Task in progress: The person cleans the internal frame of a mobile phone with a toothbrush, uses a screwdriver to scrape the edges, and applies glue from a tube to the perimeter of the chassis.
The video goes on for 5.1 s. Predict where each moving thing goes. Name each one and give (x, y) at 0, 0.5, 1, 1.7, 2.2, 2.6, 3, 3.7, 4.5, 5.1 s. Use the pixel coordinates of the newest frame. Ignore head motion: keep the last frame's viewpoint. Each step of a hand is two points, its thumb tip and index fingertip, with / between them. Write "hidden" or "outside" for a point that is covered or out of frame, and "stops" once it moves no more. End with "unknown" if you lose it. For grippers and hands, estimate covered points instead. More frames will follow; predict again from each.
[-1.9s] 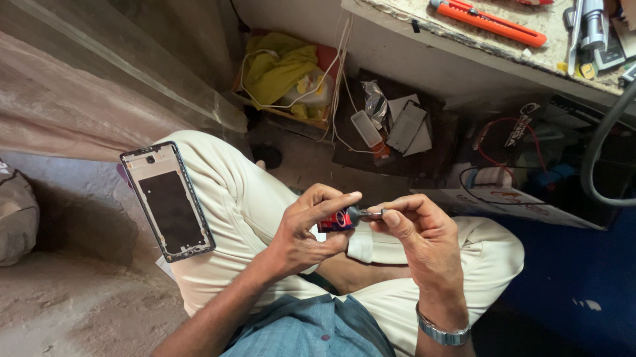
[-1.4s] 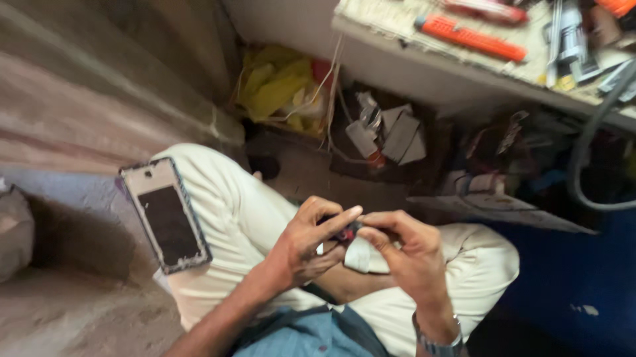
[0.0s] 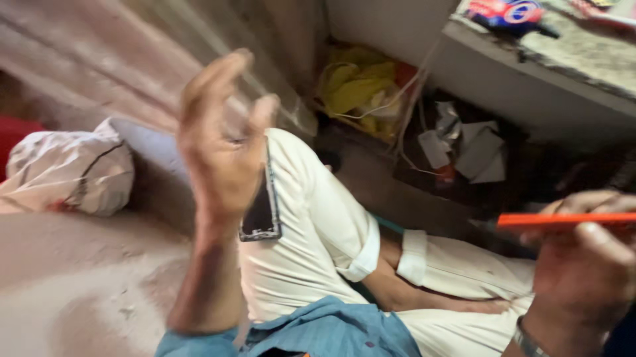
orange utility knife: (576, 220) (400, 247) (338, 263) (331, 269) (333, 269) (330, 274) (329, 274) (346, 270) (337, 269) (401, 250)
left hand: (270, 108)/(243, 74) (253, 189)/(244, 179) (259, 189)/(246, 183) (259, 190)/(246, 184) (260, 191)/(247, 186) (260, 191)/(246, 186) (259, 191)/(247, 187) (260, 191)/(246, 189) (260, 193)/(246, 189) (259, 193)/(247, 177)
right hand: (583, 223)/(591, 219) (391, 245)/(387, 236) (338, 267)/(330, 247) (328, 273)/(321, 254) (329, 273)/(323, 254) (327, 276)/(321, 258) (326, 278)/(320, 261) (342, 271)/(335, 254) (333, 273)/(325, 256) (395, 255)/(391, 238)

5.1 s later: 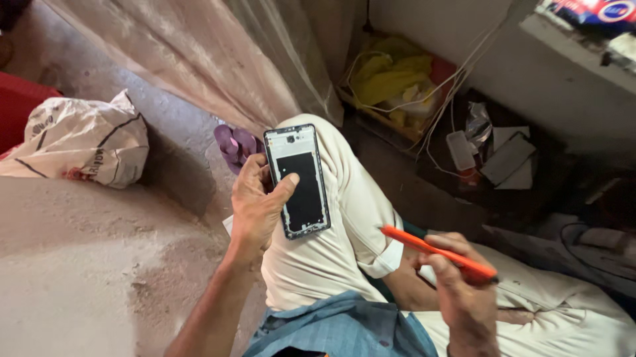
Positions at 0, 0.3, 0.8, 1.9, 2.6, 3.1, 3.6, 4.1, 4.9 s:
orange utility knife: (440, 255) (524, 251) (504, 251) (433, 231) (393, 220) (389, 219) (390, 218) (388, 218) (414, 222)
mobile phone chassis: (297, 181) (308, 186) (310, 186) (355, 209) (375, 210) (380, 213) (379, 211) (375, 212) (374, 210)
left hand: (294, 177)/(283, 160) (294, 178)/(284, 160) (295, 179)/(284, 161) (330, 207)/(325, 177) (349, 217)/(335, 191) (355, 219)/(340, 191) (354, 220)/(342, 197) (351, 220)/(337, 196) (343, 217)/(329, 194)
right hand: (433, 259)/(429, 240) (526, 253)/(507, 244) (509, 251)/(500, 243) (432, 236)/(427, 213) (389, 226)/(392, 194) (384, 224)/(386, 196) (388, 223)/(390, 194) (387, 223)/(388, 196) (415, 227)/(415, 199)

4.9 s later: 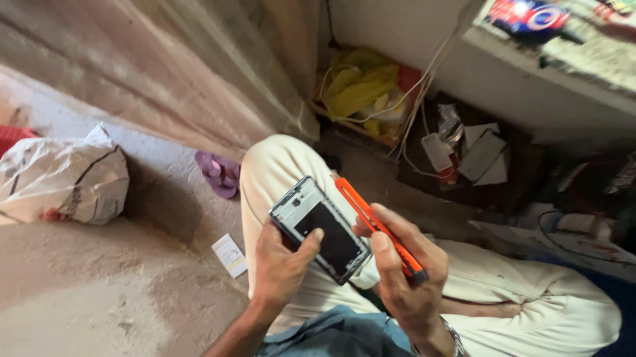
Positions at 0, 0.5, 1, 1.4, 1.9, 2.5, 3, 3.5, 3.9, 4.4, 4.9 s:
orange utility knife: (381, 229) outside outside outside outside outside outside outside outside outside outside
mobile phone chassis: (320, 230) (301, 198) (347, 165) (347, 165) (347, 165) (347, 165) (347, 165) (347, 165) (347, 165) (347, 165) hidden
left hand: (319, 230)/(304, 209) (259, 204)/(255, 181) (284, 191)/(273, 167) (435, 202)/(455, 178) outside outside outside outside outside outside outside
right hand: (382, 235)/(380, 207) outside outside outside outside outside outside outside outside outside outside

